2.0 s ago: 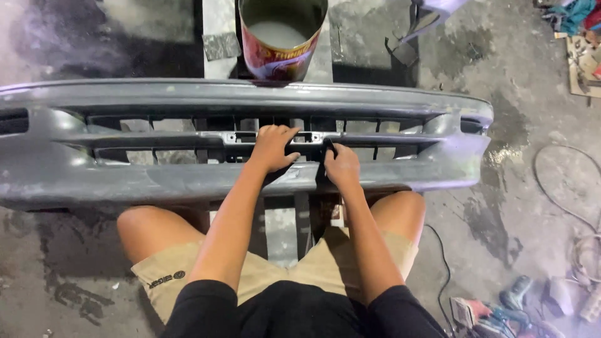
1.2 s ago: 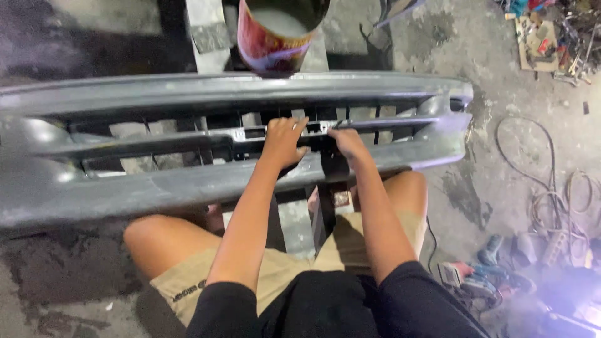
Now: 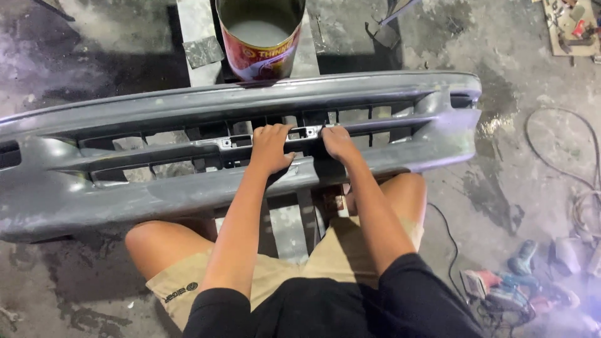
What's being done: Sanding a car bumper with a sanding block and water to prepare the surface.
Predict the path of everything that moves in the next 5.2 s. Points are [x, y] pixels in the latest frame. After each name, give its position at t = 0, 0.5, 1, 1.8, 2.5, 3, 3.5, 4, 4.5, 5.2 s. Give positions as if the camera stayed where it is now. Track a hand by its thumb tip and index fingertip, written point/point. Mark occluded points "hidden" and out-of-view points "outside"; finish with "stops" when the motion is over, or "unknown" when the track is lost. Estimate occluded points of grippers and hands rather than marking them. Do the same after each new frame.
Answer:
black sandpaper piece: [326, 130] [329, 136] [372, 149] [417, 145] [431, 143] [398, 114] [301, 127] [233, 144] [218, 148] [197, 43]
left hand: [292, 156]/[291, 127] [298, 155]/[294, 129] [316, 139]/[312, 121] [355, 141]/[349, 137] [383, 139]/[402, 123] [306, 148]/[303, 128] [231, 158]/[223, 141] [188, 157]/[166, 145] [199, 160]/[181, 149] [157, 130]/[137, 125]
right hand: [323, 131]/[326, 131] [329, 137]/[329, 136] [387, 141]/[383, 139] [425, 143]/[420, 144] [425, 151]/[421, 155] [396, 118]/[399, 108] [293, 123]/[303, 125] [231, 150]/[221, 131] [215, 148]/[209, 143] [196, 37]/[191, 38]

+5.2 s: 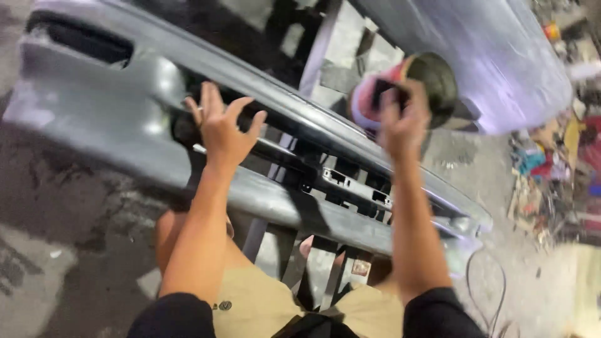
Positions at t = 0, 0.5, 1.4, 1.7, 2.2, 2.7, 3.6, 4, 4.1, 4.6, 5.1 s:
black sandpaper piece: [387, 96] [354, 118] [306, 149] [245, 128] [216, 114] [257, 131] [240, 111] [231, 112] [223, 106] [283, 143] [289, 148]
left hand: [262, 114]/[251, 98] [259, 122]/[243, 111] [241, 107]/[236, 95] [203, 89]/[202, 84] [186, 88]/[187, 87] [178, 89]/[178, 80] [183, 86]/[181, 79] [185, 89]/[181, 76] [185, 87]/[180, 77] [184, 87]/[175, 73] [186, 85]/[171, 74]
right hand: [391, 91]/[386, 88] [411, 104]/[393, 112] [295, 155]/[311, 145] [231, 137]/[254, 126] [222, 109]/[221, 100] [243, 139]/[261, 123] [228, 127]/[256, 113] [215, 124]/[242, 108] [211, 117]/[233, 102] [269, 146]/[289, 126] [285, 152]/[291, 135]

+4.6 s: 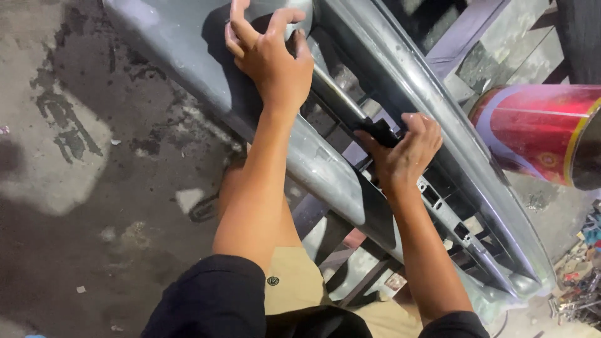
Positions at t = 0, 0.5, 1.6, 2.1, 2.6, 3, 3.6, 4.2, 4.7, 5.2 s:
black sandpaper piece: [381, 133] [380, 140] [379, 137] [408, 139] [399, 129] [376, 117] [370, 134] [369, 129] [369, 119] [320, 94]
left hand: [298, 37]/[300, 19] [298, 35]/[290, 18] [302, 32]/[289, 10] [402, 111]/[377, 131] [385, 120]/[393, 115] [366, 118]/[378, 102] [325, 54]/[324, 37] [331, 56]/[331, 39] [329, 54]/[329, 38] [304, 36]/[303, 26]
right hand: [360, 131]/[402, 119] [371, 142]/[389, 128] [367, 143]/[395, 114] [386, 139]/[434, 123] [393, 131]/[417, 121] [362, 133]/[381, 117] [361, 143]/[380, 118] [351, 143]/[370, 111] [362, 134]/[365, 107] [314, 102]/[326, 82]

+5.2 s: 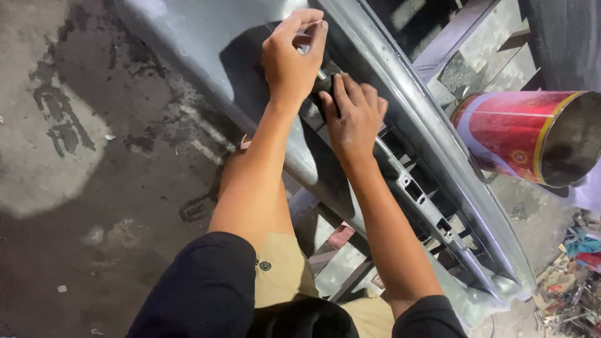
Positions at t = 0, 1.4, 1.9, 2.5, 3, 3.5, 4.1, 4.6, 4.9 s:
black sandpaper piece: [330, 86] [338, 74] [334, 72] [355, 98] [346, 76] [346, 77] [354, 99] [333, 72] [351, 110]
left hand: [321, 27]/[321, 18] [309, 27]/[303, 18] [307, 30]/[313, 17] [305, 21]/[302, 20] [314, 16]/[307, 22] [316, 18]/[314, 14] [313, 20]/[308, 18] [300, 20]/[293, 20] [299, 34]/[306, 23]
right hand: [323, 94]/[336, 76] [331, 77]/[339, 60] [328, 77]/[335, 59] [346, 98]/[354, 81] [339, 78]/[349, 63] [338, 80]/[347, 64] [345, 96]/[354, 81] [326, 73]/[331, 61] [339, 109]/[348, 95]

